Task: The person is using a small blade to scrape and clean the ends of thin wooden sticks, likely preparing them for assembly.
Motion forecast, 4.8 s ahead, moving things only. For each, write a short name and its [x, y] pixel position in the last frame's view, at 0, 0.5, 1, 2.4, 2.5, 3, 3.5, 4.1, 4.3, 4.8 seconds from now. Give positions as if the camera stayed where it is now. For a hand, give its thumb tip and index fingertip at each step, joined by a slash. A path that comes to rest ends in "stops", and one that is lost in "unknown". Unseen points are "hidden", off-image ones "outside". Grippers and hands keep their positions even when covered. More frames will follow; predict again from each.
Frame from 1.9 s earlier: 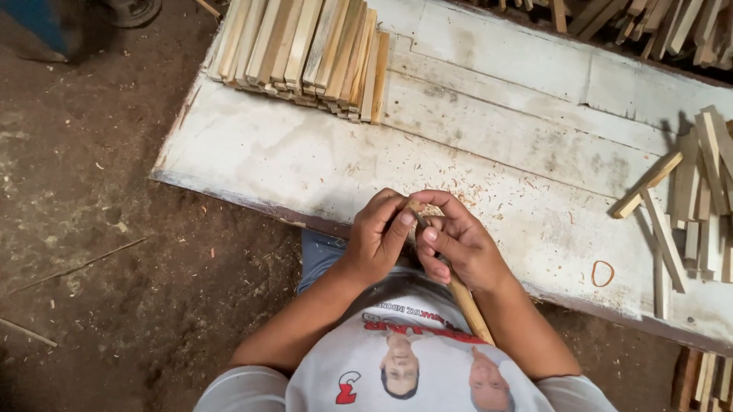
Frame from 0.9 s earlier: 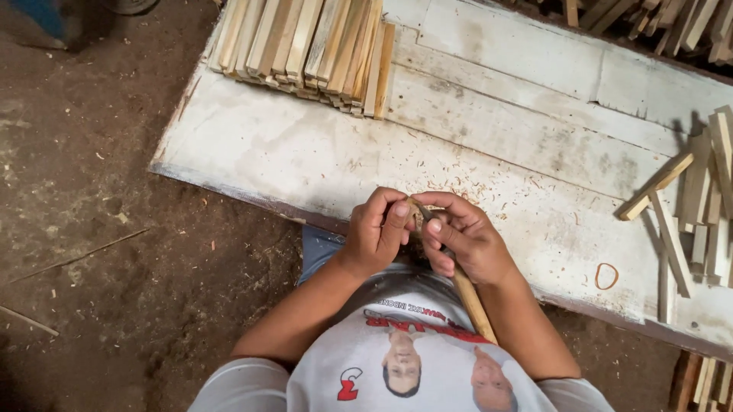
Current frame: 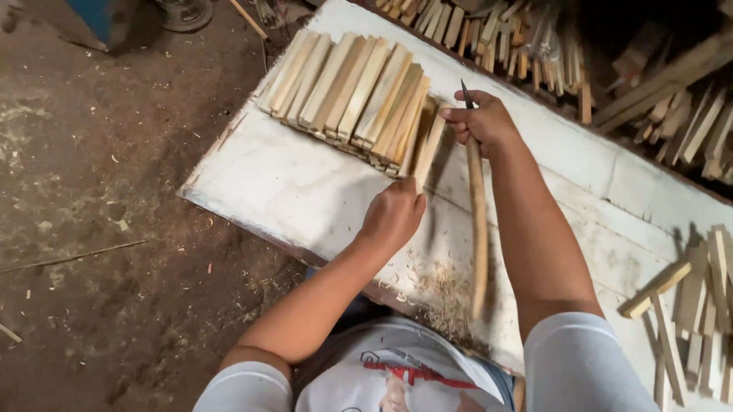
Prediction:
carving knife with long wooden handle: [478, 200] [516, 228] outside [516, 387] [517, 389] [526, 402] [506, 395] [501, 397] [494, 393] [502, 381]
pale wooden stick: [429, 149] [420, 136] stops
yellowish wooden stick: [657, 290] [657, 290] [675, 288] [499, 298] [502, 301] [497, 308] [480, 303] [474, 302] [466, 303] [465, 320]
left hand: [421, 202]/[411, 188] [434, 194]/[420, 185] [662, 294]/[638, 280] [484, 294]/[494, 272] [489, 298]/[496, 273] [488, 305]/[484, 313] [474, 302]/[464, 308] [456, 288]/[463, 287] [449, 290]/[457, 296] [454, 305]/[458, 309]
right hand: [442, 114]/[456, 98] [487, 128]/[501, 107] [666, 387]/[655, 354] [496, 310]/[494, 272] [499, 310]/[496, 275] [520, 328]/[513, 283] [483, 321]/[476, 292] [479, 324]/[473, 280] [468, 321]/[464, 285] [487, 301]/[479, 276]

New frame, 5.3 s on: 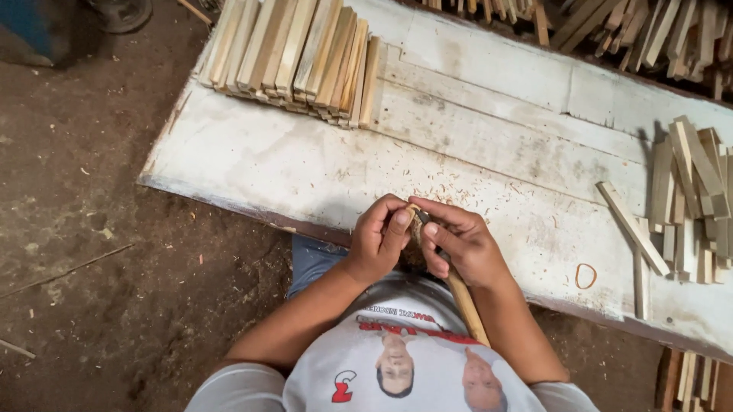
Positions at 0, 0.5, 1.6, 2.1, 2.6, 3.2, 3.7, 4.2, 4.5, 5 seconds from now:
carving knife with long wooden handle: [460, 291] [461, 300] [467, 288] [477, 288] [471, 285] [469, 297] [487, 298] [481, 289] [463, 296] [470, 285]
yellowish wooden stick: [411, 217] [405, 220] [384, 217] [396, 211] [406, 228] [427, 211] [428, 216] [421, 217] [418, 216] [422, 237]
left hand: [399, 211]/[410, 222] [391, 208]/[409, 222] [320, 183]/[353, 179] [351, 199]/[350, 193] [421, 217]/[423, 194] [422, 218]/[428, 190] [435, 224]/[432, 200] [430, 225]/[431, 212] [421, 223]/[420, 220] [435, 244]/[427, 233]
right hand: [429, 228]/[417, 200] [433, 235]/[421, 200] [436, 234]/[427, 211] [445, 224]/[441, 203] [451, 217]/[443, 188] [440, 228]/[434, 198] [465, 223]/[458, 188] [463, 220]/[456, 190] [436, 234]/[427, 203] [446, 213]/[439, 193]

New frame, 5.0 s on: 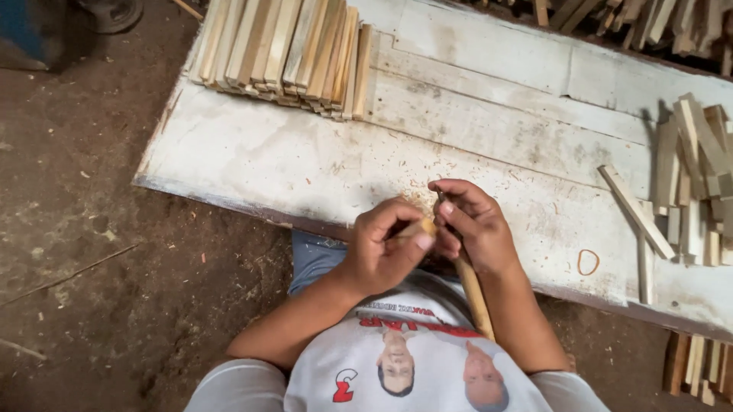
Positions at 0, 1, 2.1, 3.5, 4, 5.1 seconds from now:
carving knife with long wooden handle: [468, 278] [461, 290] [460, 167] [596, 385] [547, 328] [483, 270]
yellowish wooden stick: [417, 231] [402, 214] [393, 121] [360, 76] stops
pale wooden stick: [636, 211] [636, 211] [636, 211] [624, 240] [499, 196] [418, 217]
left hand: [431, 238]/[423, 227] [385, 199]/[407, 208] [387, 177]/[377, 155] [636, 252]/[639, 250] [503, 179]/[509, 150] [429, 221]/[429, 193]
right hand: [443, 207]/[436, 187] [429, 228]/[417, 194] [408, 74]/[416, 49] [661, 329]/[637, 294] [555, 261]/[550, 227] [469, 189]/[460, 166]

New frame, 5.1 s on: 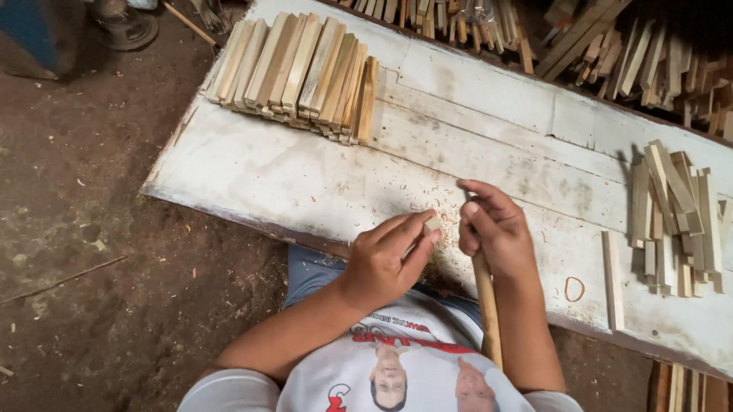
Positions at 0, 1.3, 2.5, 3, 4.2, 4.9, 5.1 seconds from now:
carving knife with long wooden handle: [483, 284] [452, 304] [460, 293] [462, 295] [454, 294] [463, 295] [449, 300]
pale wooden stick: [429, 227] [407, 225] [395, 247] [380, 222] [417, 204] [396, 210] [396, 215]
left hand: [438, 232]/[438, 206] [400, 226]/[405, 221] [386, 230]/[401, 244] [330, 194]/[362, 193] [407, 221]/[412, 203] [390, 217]/[402, 209] [393, 222]/[397, 216]
right hand: [470, 206]/[463, 184] [423, 245]/[414, 212] [436, 221]/[428, 200] [436, 231]/[426, 216] [422, 233]/[417, 198] [442, 231]/[429, 201] [419, 239]/[406, 203]

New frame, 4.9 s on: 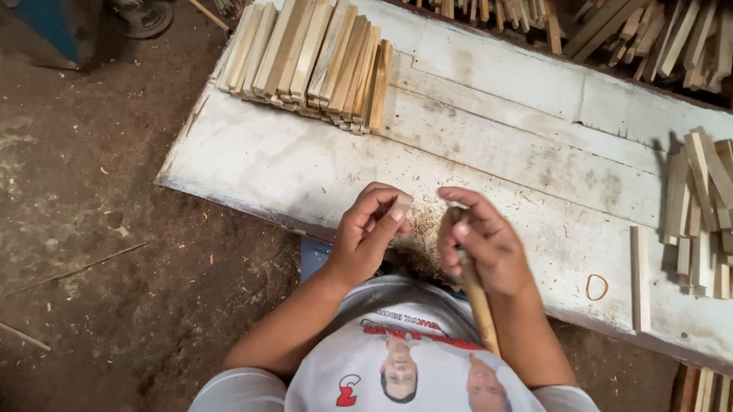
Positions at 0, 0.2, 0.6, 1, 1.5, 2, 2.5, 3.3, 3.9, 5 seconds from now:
carving knife with long wooden handle: [475, 293] [460, 298] [455, 296] [453, 295] [455, 292] [448, 288] [465, 285] [449, 287] [451, 289] [426, 127]
pale wooden stick: [401, 209] [401, 213] [398, 217] [398, 215] [377, 232] [383, 231] [384, 254] [393, 221] [396, 220] [378, 74]
left hand: [400, 212]/[413, 202] [403, 215]/[407, 209] [402, 216]/[400, 214] [401, 215]/[398, 209] [384, 200]/[394, 195] [395, 209]/[395, 201] [397, 217]/[406, 221] [399, 217]/[394, 214] [388, 213]/[399, 229] [384, 118]/[364, 120]
right hand: [455, 226]/[442, 194] [430, 234]/[417, 196] [420, 235]/[408, 208] [422, 234]/[411, 198] [427, 223]/[415, 190] [415, 226]/[405, 203] [447, 219]/[436, 179] [420, 229]/[406, 204] [422, 229]/[409, 204] [388, 44]/[405, 31]

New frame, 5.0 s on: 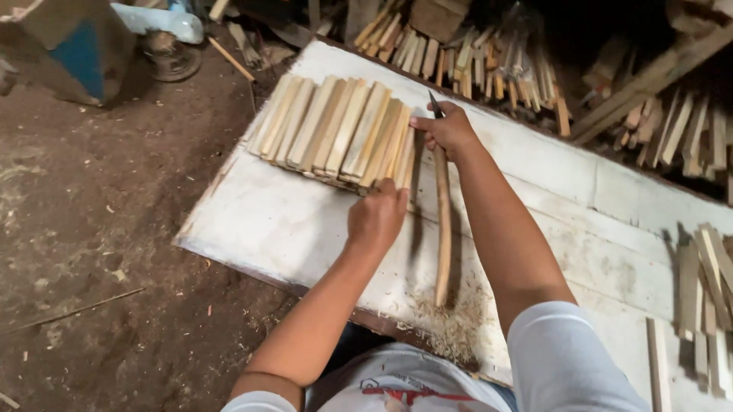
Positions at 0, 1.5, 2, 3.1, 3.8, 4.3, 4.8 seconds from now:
carving knife with long wooden handle: [443, 200] outside [521, 411] outside outside outside outside
pale wooden stick: [404, 154] [404, 169] stops
pale wooden stick: [659, 366] [496, 306] [481, 302] [464, 312] [478, 318] [475, 322] [472, 322]
left hand: [407, 197]/[387, 197] [513, 313]/[516, 296] [484, 315]/[487, 295] [475, 321]/[462, 312] [488, 324]/[478, 312] [484, 329]/[485, 327] [478, 326]/[480, 326]
right hand: [411, 123]/[427, 111] [534, 344]/[530, 300] [496, 332]/[493, 292] [484, 343]/[475, 307] [497, 343]/[488, 305] [507, 337]/[496, 306] [489, 354]/[480, 311]

